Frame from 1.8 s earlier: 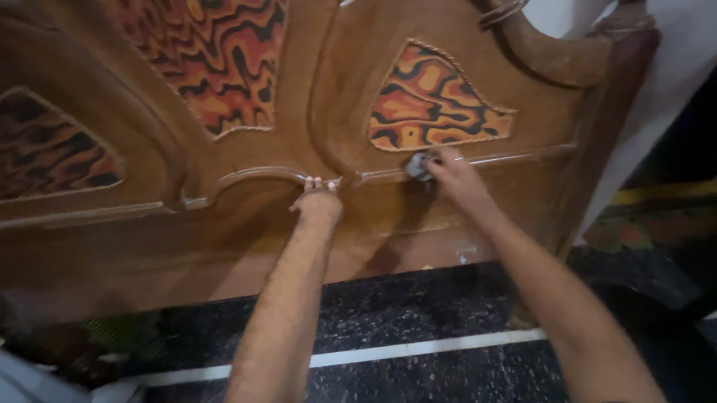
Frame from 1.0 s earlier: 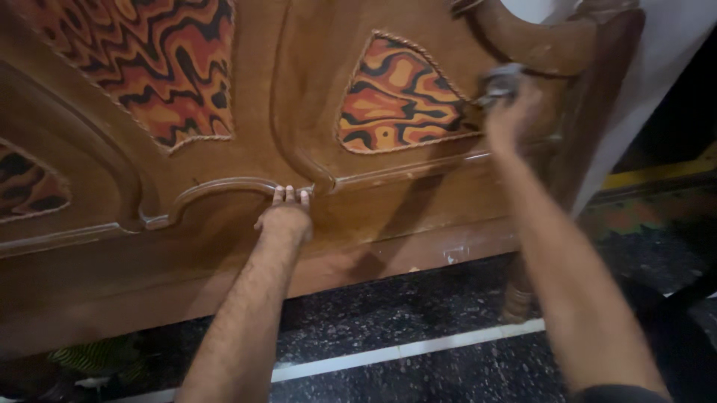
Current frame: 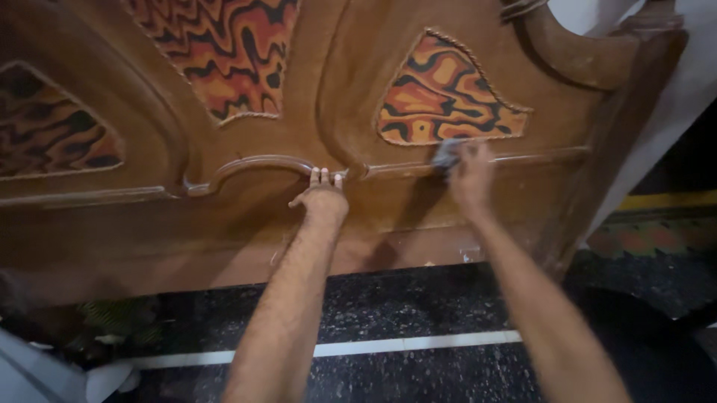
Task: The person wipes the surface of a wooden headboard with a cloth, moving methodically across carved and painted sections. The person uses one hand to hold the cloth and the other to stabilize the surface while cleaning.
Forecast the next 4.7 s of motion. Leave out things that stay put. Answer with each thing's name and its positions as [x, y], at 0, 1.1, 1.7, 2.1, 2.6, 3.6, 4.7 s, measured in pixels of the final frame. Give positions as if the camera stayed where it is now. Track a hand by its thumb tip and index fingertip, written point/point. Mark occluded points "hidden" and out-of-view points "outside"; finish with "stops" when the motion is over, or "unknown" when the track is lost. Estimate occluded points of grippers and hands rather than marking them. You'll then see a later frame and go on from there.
gray cleaning cloth: [447, 156] [423, 165] [538, 148] [473, 159] [387, 165] [315, 159] [384, 234]
left hand: [335, 196]/[337, 175] [336, 202]/[335, 175] [337, 198]/[338, 174] [336, 199]/[337, 174] [333, 203]/[334, 172] [329, 200]/[330, 180] [334, 262]/[331, 237]
right hand: [461, 163]/[455, 149] [426, 176]/[436, 160] [545, 162]/[549, 140] [476, 174]/[476, 156] [394, 185]/[382, 169] [346, 165]/[313, 143] [396, 244]/[406, 212]

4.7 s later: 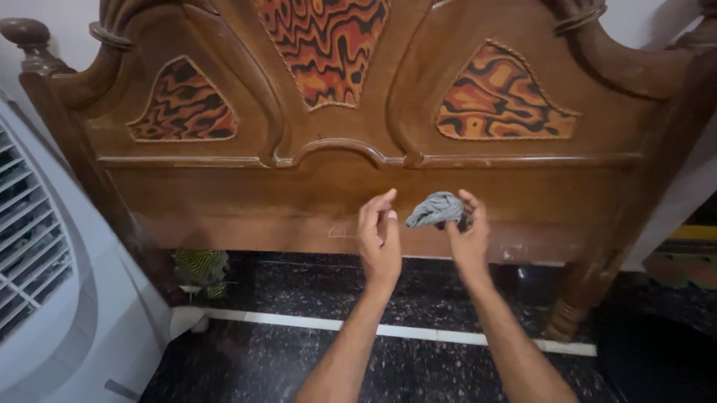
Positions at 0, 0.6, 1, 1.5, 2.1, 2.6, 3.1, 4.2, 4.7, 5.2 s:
gray cleaning cloth: [438, 209] [419, 210] [351, 196] [271, 148] [219, 137] [225, 125] [193, 82] [204, 122] [211, 86] [240, 106]
left hand: [396, 216]/[397, 197] [408, 215]/[403, 194] [354, 193]/[347, 177] [277, 159]/[272, 138] [214, 143]/[206, 130] [227, 138]/[220, 121] [199, 102]/[191, 77] [208, 131]/[205, 118] [225, 106]/[220, 86] [247, 133]/[244, 106]
right hand: [447, 219]/[460, 193] [413, 224]/[430, 191] [373, 208]/[364, 175] [320, 158]/[303, 131] [316, 159]/[298, 135] stops

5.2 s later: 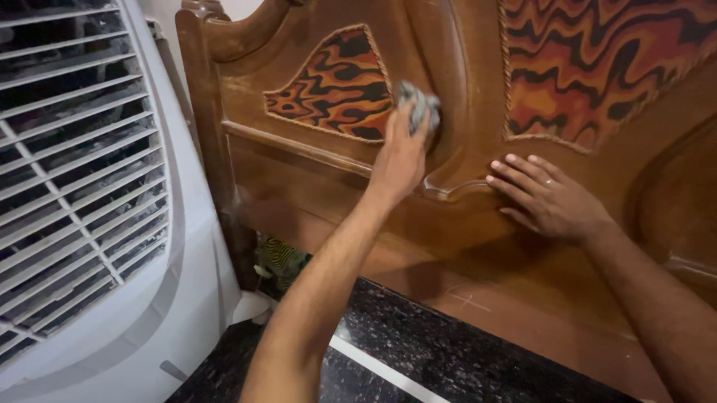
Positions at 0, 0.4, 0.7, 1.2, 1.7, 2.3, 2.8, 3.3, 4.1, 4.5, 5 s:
gray cleaning cloth: [418, 109] [385, 10] [407, 78] [429, 78] [429, 142] [467, 141] [471, 153] [471, 149] [472, 148] [471, 152] [467, 153]
left hand: [412, 147]/[425, 111] [385, 43]/outside [394, 115]/[411, 75] [410, 83]/[414, 33] [418, 155]/[427, 115] [447, 137]/[459, 83] [454, 126]/[465, 80] [453, 125]/[462, 81] [469, 129]/[438, 82] [468, 133]/[436, 86] [468, 134]/[433, 88]
right hand: [503, 212]/[491, 175] [503, 212]/[491, 177] [507, 211]/[494, 176] [506, 212]/[493, 177] [508, 211]/[495, 177] [512, 213]/[498, 179] [518, 211]/[501, 181] [520, 208]/[498, 181] [525, 200]/[494, 178] [524, 214]/[493, 199] [526, 216]/[492, 200]

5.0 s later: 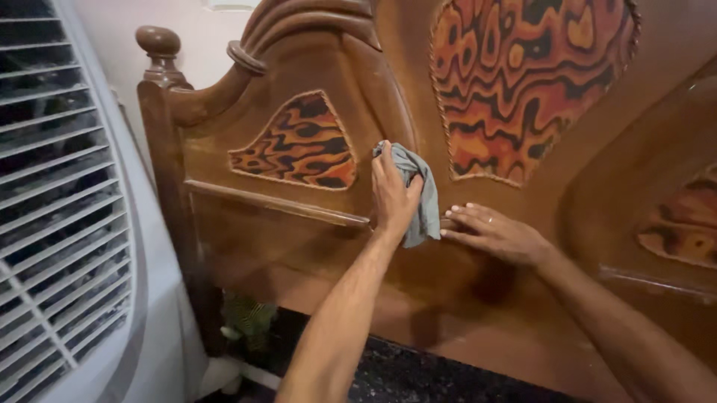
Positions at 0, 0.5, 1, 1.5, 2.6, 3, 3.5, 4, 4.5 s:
gray cleaning cloth: [420, 191] [423, 190] [423, 196] [424, 195] [420, 198] [423, 200] [423, 200] [394, 215] [392, 141]
left hand: [420, 175]/[386, 140] [421, 177]/[386, 141] [417, 176]/[385, 141] [417, 175]/[385, 141] [420, 184]/[386, 146] [416, 183]/[387, 148] [414, 183]/[384, 147] [389, 189]/[396, 173] [340, 188]/[330, 139]
right hand: [475, 242]/[445, 230] [473, 236]/[451, 214] [480, 237]/[451, 212] [479, 233]/[452, 211] [484, 240]/[450, 215] [484, 241]/[449, 216] [486, 243]/[452, 219] [402, 232]/[406, 192] [410, 134]/[398, 100]

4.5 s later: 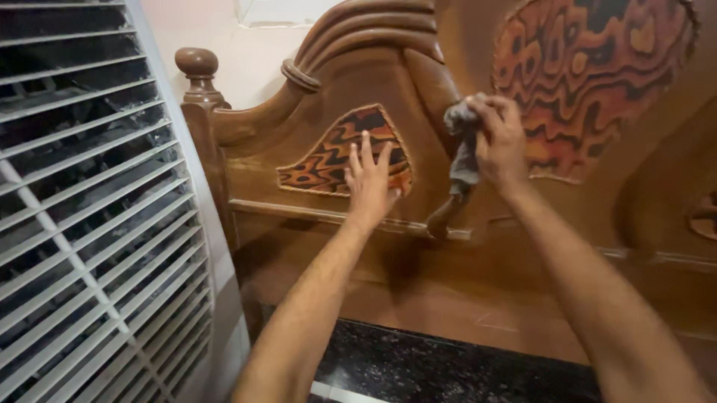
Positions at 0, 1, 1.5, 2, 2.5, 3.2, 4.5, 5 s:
gray cleaning cloth: [462, 146] [425, 97] [452, 184] [443, 213] [476, 207] [458, 216] [420, 185] [415, 219]
left hand: [399, 194]/[389, 147] [372, 180]/[388, 140] [380, 203]/[388, 153] [384, 249]/[405, 215] [386, 259]/[408, 216] [387, 264]/[412, 222] [384, 253]/[409, 222] [386, 252]/[409, 223]
right hand: [478, 137]/[469, 106] [427, 86]/[414, 59] [459, 182]/[443, 155] [453, 236]/[440, 219] [476, 220]/[480, 198] [460, 208]/[458, 204] [437, 188]/[419, 170] [434, 220]/[415, 211]

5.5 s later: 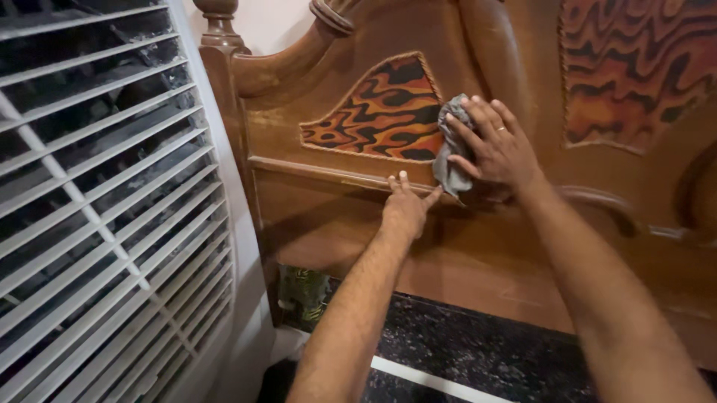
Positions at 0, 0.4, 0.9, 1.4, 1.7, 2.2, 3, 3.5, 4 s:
gray cleaning cloth: [454, 143] [449, 150] [452, 154] [452, 160] [456, 186] [476, 234] [513, 241] [515, 254] [476, 265]
left hand: [412, 218]/[441, 186] [413, 215]/[442, 186] [435, 188]/[433, 181] [432, 160]/[438, 155] [440, 173]/[452, 165] [465, 222]/[467, 206] [449, 225]/[460, 201] [538, 266]/[507, 248] [494, 178]/[481, 167]
right hand: [452, 152]/[452, 115] [466, 155]/[446, 133] [464, 147]/[466, 129] [453, 157]/[466, 141] [467, 187]/[467, 175] [507, 222]/[503, 207] [554, 212]/[550, 202] [569, 153]/[587, 135] [513, 214]/[490, 188]

